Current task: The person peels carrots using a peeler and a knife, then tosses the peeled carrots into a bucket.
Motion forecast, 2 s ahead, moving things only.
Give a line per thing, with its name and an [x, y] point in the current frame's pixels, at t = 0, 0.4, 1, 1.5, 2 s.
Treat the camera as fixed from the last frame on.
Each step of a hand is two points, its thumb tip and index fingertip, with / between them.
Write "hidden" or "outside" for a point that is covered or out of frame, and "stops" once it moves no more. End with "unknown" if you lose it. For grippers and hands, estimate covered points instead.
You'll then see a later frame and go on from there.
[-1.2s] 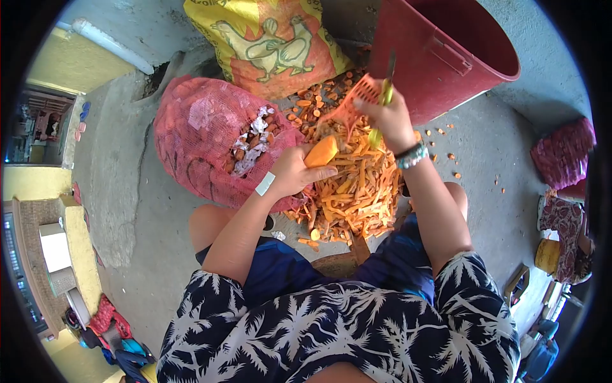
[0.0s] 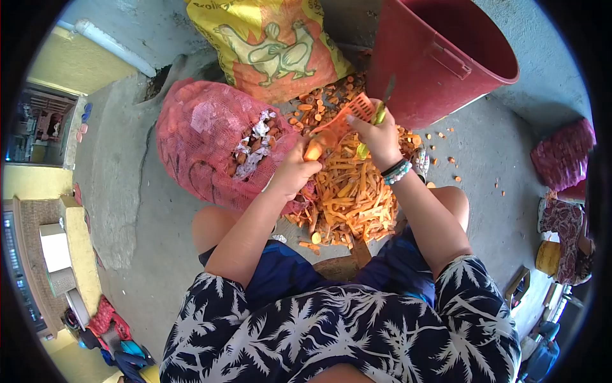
peeled orange carrot: [315, 148] [323, 140] [323, 136] [319, 154] [319, 154]
orange plastic peeler: [345, 118] [390, 93] [391, 84] [341, 124] [350, 114]
knife with yellow-green handle: [380, 114] [415, 98] [422, 93] [377, 110] [390, 108]
left hand: [321, 163]/[318, 139] [317, 160]/[307, 134] [320, 156]/[326, 144] [334, 174]/[334, 155] [330, 176]/[330, 160]
right hand: [348, 116]/[357, 102] [392, 89]/[401, 86] [396, 80]/[410, 75] [344, 121]/[349, 103] [355, 112]/[363, 95]

